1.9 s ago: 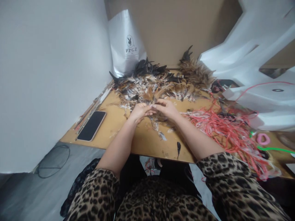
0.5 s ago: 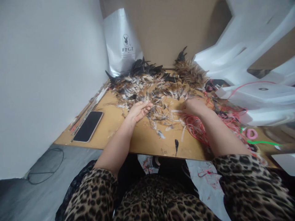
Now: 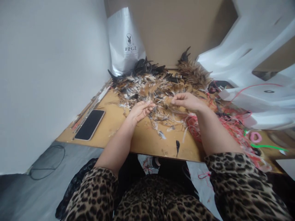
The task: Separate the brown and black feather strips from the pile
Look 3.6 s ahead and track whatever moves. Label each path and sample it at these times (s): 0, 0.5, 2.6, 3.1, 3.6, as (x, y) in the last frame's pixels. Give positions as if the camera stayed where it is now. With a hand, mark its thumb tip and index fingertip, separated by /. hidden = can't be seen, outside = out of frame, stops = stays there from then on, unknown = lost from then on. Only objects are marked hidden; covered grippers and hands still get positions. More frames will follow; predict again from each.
brown feather bundle: (147, 97) (147, 97) (120, 86) (126, 86) (126, 86)
white binding strip: hidden hidden (144, 92) (149, 97) hidden
left hand: (150, 102)/(151, 103) (151, 103)/(152, 103) (125, 95)/(126, 90) (132, 95)/(133, 92) (133, 96)/(133, 93)
right hand: (172, 103)/(172, 104) (188, 117)/(185, 117) (219, 87)/(216, 86) (192, 86)/(188, 81) (162, 108)/(158, 104)

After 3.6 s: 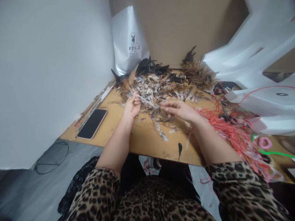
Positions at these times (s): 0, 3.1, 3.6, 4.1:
brown feather bundle: (129, 86) (155, 89) (147, 93) (147, 92)
left hand: (136, 96)/(136, 93) (158, 99)/(158, 101) (151, 99)/(152, 100) (152, 100)/(154, 101)
right hand: (165, 109)/(161, 105) (193, 118)/(191, 119) (181, 109)/(182, 111) (171, 105)/(171, 110)

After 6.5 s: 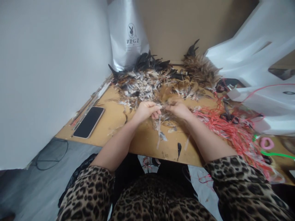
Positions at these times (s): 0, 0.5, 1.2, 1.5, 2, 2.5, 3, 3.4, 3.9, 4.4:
brown feather bundle: (163, 99) (158, 104) (156, 91) (149, 86) (159, 97) (157, 107) (163, 102) (162, 100) (158, 94) (142, 85)
pale binding strip: hidden hidden hidden hidden hidden hidden (165, 110) (164, 105) (161, 103) hidden
left hand: (162, 107)/(160, 113) (156, 110)/(155, 115) (154, 100)/(154, 105) (149, 96)/(150, 101) (158, 103)/(157, 109) (159, 116)/(157, 121) (161, 111)/(158, 114) (160, 105)/(160, 108) (154, 101)/(154, 101) (142, 97)/(142, 95)

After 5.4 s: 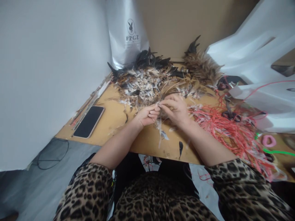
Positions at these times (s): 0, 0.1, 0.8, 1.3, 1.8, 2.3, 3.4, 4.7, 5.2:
brown feather bundle: (164, 96) (163, 97) (164, 101) (162, 105) (163, 104) (163, 104) (162, 104) (163, 108) (164, 107)
left hand: (158, 106)/(158, 106) (158, 106)/(159, 106) (162, 108)/(159, 111) (160, 103)/(160, 103) (160, 102)/(159, 106) (161, 103)/(161, 104) (162, 106)/(161, 105) (165, 110)/(162, 109) (165, 111)/(162, 110)
right hand: (161, 105)/(159, 104) (161, 104)/(161, 104) (163, 105)/(163, 106) (162, 103)/(163, 105) (165, 101)/(166, 103) (164, 102)/(165, 104) (163, 105)/(163, 106) stops

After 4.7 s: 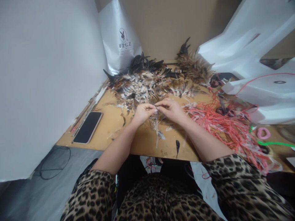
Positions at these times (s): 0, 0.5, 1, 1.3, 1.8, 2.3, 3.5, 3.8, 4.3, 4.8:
brown feather bundle: (157, 109) (158, 108) (155, 105) (154, 106) (156, 106) (157, 107) (157, 110) (158, 108) (157, 103) (155, 100)
left hand: (159, 110)/(156, 110) (159, 111)/(157, 111) (156, 109)/(154, 109) (154, 110)/(152, 107) (157, 112)/(155, 108) (154, 111)/(156, 107) (155, 108)/(157, 109) (154, 108)/(154, 108) stops
right hand: (158, 108)/(155, 106) (159, 108)/(156, 107) (159, 109)/(157, 110) (158, 111)/(157, 111) (159, 110)/(155, 109) (158, 108)/(158, 110) (158, 109)/(155, 109) (164, 104)/(161, 105) (163, 105)/(159, 105) (158, 105)/(159, 106)

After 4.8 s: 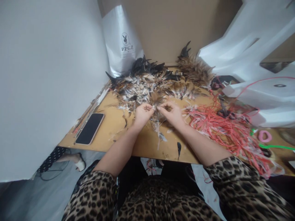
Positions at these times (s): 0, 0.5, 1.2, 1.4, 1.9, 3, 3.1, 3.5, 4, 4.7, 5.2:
brown feather bundle: (156, 103) (159, 103) (157, 102) (158, 103) (156, 101) (156, 103) (157, 103) (157, 102) (159, 102) (160, 100) (187, 85)
left hand: (156, 108)/(153, 109) (159, 110)/(156, 110) (157, 108)/(156, 109) (157, 109)/(155, 110) (156, 107)/(154, 109) (157, 110)/(156, 111) (157, 110)/(156, 111) (157, 108)/(155, 110) (158, 110)/(156, 110) (160, 110)/(159, 111) (157, 108)/(158, 108)
right hand: (159, 107)/(160, 108) (160, 108)/(161, 109) (159, 108)/(160, 110) (159, 109)/(161, 110) (159, 108)/(161, 109) (159, 106)/(160, 109) (159, 106)/(160, 109) (158, 108)/(161, 110) (157, 106)/(160, 111) (161, 105)/(164, 109) (191, 78)/(194, 84)

